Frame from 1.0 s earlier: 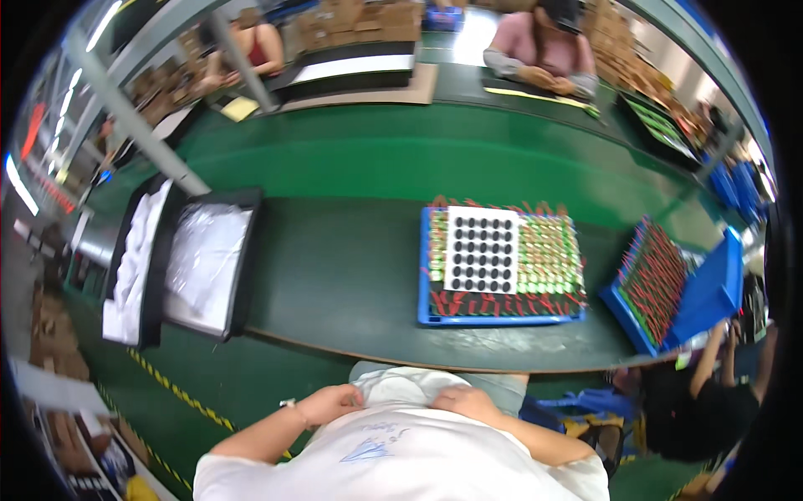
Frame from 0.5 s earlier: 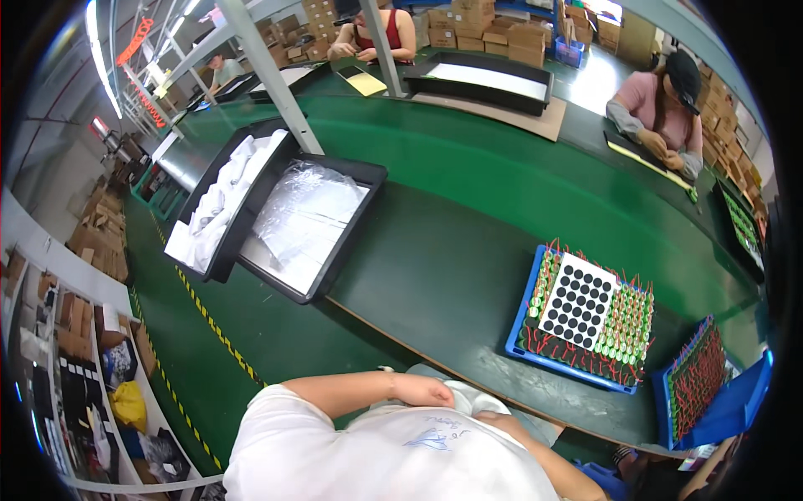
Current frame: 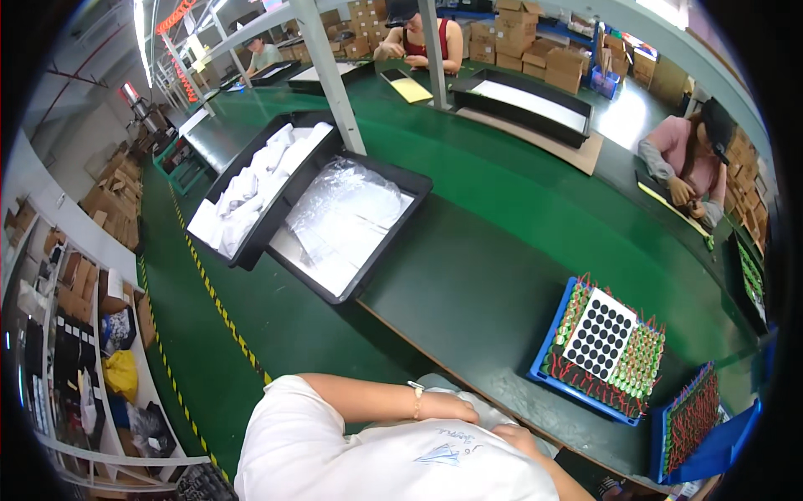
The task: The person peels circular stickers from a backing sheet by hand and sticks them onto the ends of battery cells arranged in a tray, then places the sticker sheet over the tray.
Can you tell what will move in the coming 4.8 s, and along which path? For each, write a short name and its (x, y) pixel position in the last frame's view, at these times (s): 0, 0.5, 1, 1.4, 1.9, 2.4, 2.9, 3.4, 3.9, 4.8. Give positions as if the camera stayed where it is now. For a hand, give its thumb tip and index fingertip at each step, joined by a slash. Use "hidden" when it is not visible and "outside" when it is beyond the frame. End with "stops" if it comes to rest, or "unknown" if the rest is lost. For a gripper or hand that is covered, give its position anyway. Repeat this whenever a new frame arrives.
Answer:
black waist bag with strap: hidden (477, 437) (501, 460) (506, 472) hidden hidden hidden hidden (325, 420) (469, 308)
left hand: (463, 430)/(472, 429) (455, 440)/(462, 430) (482, 452)/(501, 448) (490, 461)/(505, 463) (490, 394)/(505, 389) (296, 394)/(285, 390) (262, 402)/(256, 399) (256, 386)/(259, 378) (253, 432)/(236, 442) (337, 251)/(365, 253)
right hand: (491, 448)/(485, 441) (487, 470)/(482, 461) (506, 488)/(505, 482) (484, 482)/(496, 474) (524, 491)/(526, 486) unknown

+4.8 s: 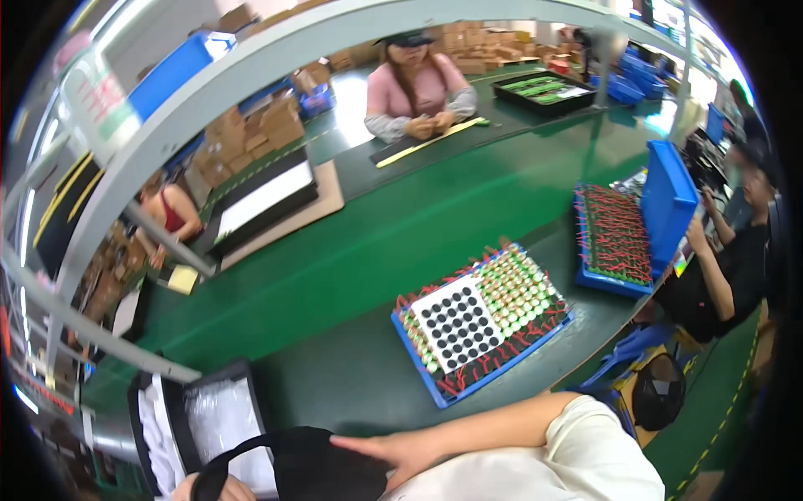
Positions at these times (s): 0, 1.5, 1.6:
black waist bag with strap: (320, 466) (305, 426) (305, 426)
left hand: outside/(233, 500) (506, 479)/(502, 473) (479, 486)/(478, 481)
right hand: (381, 489)/(333, 435) (527, 450)/(512, 440) (521, 449)/(506, 442)

